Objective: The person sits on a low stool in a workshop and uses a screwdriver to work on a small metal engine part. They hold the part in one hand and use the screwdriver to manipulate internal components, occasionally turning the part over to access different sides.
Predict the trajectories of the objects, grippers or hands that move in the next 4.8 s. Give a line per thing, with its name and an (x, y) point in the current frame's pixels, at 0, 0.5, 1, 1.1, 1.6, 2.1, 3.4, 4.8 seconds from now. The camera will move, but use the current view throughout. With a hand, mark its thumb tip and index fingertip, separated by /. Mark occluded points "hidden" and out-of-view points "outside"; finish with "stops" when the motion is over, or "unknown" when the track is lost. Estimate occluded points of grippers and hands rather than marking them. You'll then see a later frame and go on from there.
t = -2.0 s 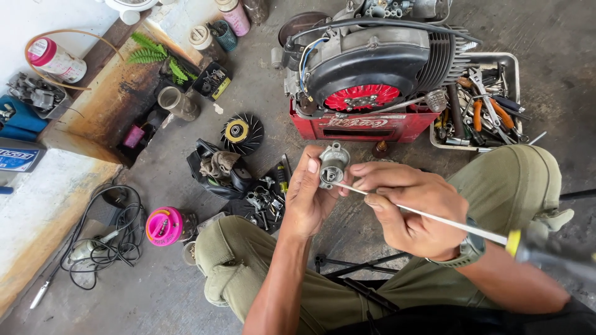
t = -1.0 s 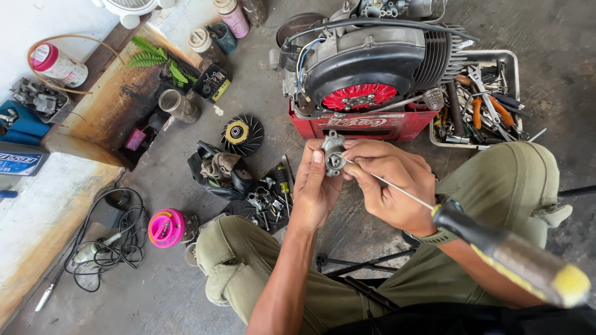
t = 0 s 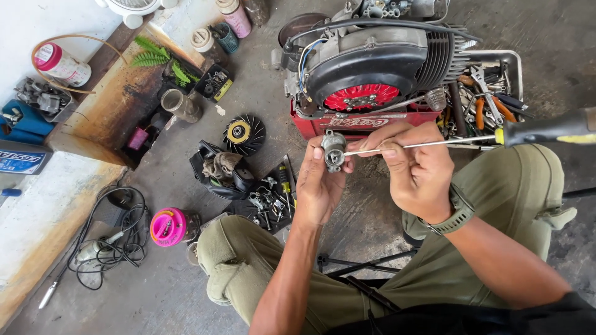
small grey metal engine part: (333, 151) (343, 169) (343, 175) (341, 173) (338, 159) (336, 155) (331, 154) (324, 144)
long screwdriver with black and yellow handle: (475, 140) (496, 159) (484, 171) (484, 169) (486, 186) (467, 206) (481, 211) (490, 101)
left hand: (316, 151)/(334, 140) (323, 171)/(343, 165) (326, 179)/(345, 177) (325, 173)/(343, 171) (323, 162)/(338, 156) (324, 160)/(336, 152) (319, 157)/(329, 149) (311, 150)/(318, 147)
right hand: (385, 144)/(384, 148) (403, 154)/(386, 157) (407, 173)/(389, 174) (404, 170)/(400, 168) (392, 166)/(370, 164) (377, 173)/(373, 165) (383, 176)/(381, 175) (420, 123)/(414, 126)

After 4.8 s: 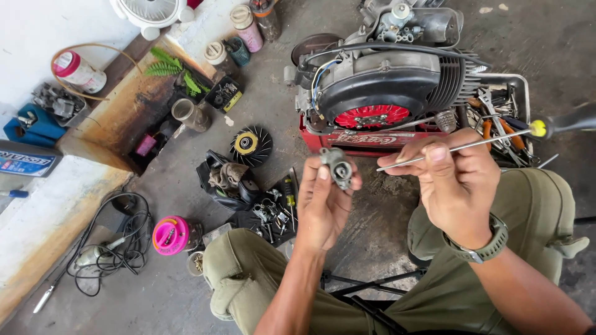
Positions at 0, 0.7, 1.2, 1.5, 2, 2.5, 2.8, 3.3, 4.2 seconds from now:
small grey metal engine part: (338, 167) (349, 185) (350, 190) (351, 192) (349, 189) (348, 185) (344, 184) stops
long screwdriver with black and yellow handle: (508, 136) (500, 186) (499, 209) (495, 209) (492, 220) (449, 276) (450, 281) (445, 285) (440, 266)
left hand: (325, 173)/(332, 170) (335, 186)/(346, 181) (335, 191)/(346, 186) (336, 197)/(347, 183) (335, 196)/(346, 181) (334, 192)/(345, 183) (332, 190)/(339, 184) (326, 187)/(334, 178) (329, 192)/(336, 184)
right hand: (436, 153)/(430, 155) (415, 190)/(409, 186) (412, 201)/(397, 208) (415, 202)/(401, 207) (410, 204)/(384, 198) (376, 217)/(382, 208) (371, 218)/(379, 213) (366, 215)/(371, 209) (376, 215)/(376, 208)

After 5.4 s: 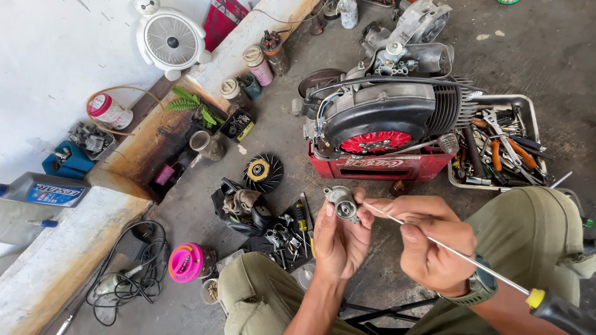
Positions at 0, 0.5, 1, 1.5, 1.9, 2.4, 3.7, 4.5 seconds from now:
small grey metal engine part: (343, 203) (346, 209) (347, 206) (349, 196) (353, 198) stops
long screwdriver with black and yellow handle: (498, 276) (498, 259) (490, 270) (469, 256) (469, 224) (483, 206) (493, 177) (476, 218)
right hand: (406, 224)/(387, 213) (404, 219)/(380, 213) (398, 230)/(389, 228) (381, 216)/(391, 214) (385, 210)/(393, 208) (396, 208)/(398, 209) (408, 202)/(409, 205) (392, 206)/(395, 207)

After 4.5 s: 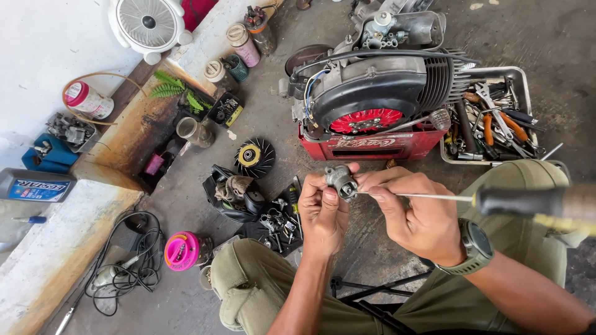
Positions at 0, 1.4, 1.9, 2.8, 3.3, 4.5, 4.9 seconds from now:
long screwdriver with black and yellow handle: (466, 198) (467, 160) (465, 148) (461, 142) (466, 147) (466, 153) (468, 147)
right hand: (379, 189)/(383, 190) (383, 176)/(386, 179) (384, 176)/(389, 176) (384, 176)/(391, 177) (391, 178)/(396, 179) (388, 182)/(394, 181) (389, 183)/(393, 179)

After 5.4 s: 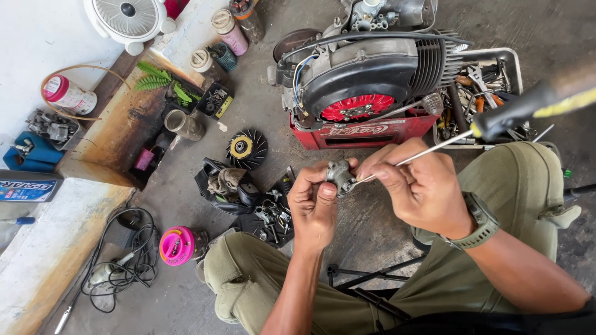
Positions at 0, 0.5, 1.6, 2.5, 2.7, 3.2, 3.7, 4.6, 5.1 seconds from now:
long screwdriver with black and yellow handle: (463, 135) (471, 137) (465, 156) (484, 148) (491, 147) (488, 165) (491, 214) (474, 195) (485, 182)
left hand: (330, 188)/(332, 179) (330, 185)/(335, 179) (330, 184)/(334, 177) (322, 188)/(327, 179) (322, 195)/(330, 186) (320, 194)/(330, 183) (322, 188)/(329, 181) (319, 178)/(328, 173) (323, 178)/(330, 172)
right hand: (381, 172)/(385, 168) (389, 173)/(390, 169) (383, 175)/(383, 176) (391, 179)/(383, 177) (399, 180)/(401, 177) (402, 188)/(404, 182) (390, 193)/(380, 190) (377, 188)/(367, 185) (389, 181)/(380, 174)

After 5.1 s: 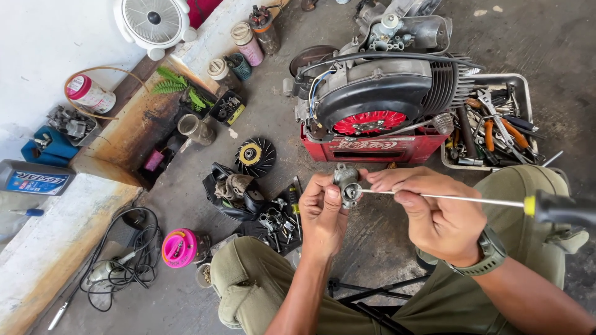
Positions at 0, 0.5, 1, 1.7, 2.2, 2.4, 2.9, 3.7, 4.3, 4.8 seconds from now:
small grey metal engine part: (347, 185) (345, 183) (342, 183) (337, 189) (339, 193) (343, 198) (345, 199) (348, 189) (345, 185) (345, 184)
long screwdriver with black and yellow handle: (498, 202) (451, 252) (427, 274) (464, 259) (506, 237) (501, 242) (494, 261) (468, 246) (473, 227) (479, 217)
left hand: (336, 189)/(343, 184) (335, 187)/(340, 181) (326, 186)/(337, 182) (323, 192)/(331, 188) (323, 196)/(333, 197) (326, 199)/(338, 199) (328, 202)/(339, 197) (332, 190)/(340, 193) (328, 186)/(340, 187) (327, 183)/(340, 185)
right hand: (404, 195)/(394, 189) (375, 202)/(376, 199) (366, 211)/(362, 210) (377, 214)/(373, 212) (424, 212)/(413, 202) (421, 217)/(405, 207) (400, 223)/(390, 216) (379, 203)/(380, 201) (380, 197)/(380, 197) (382, 192)/(379, 194)

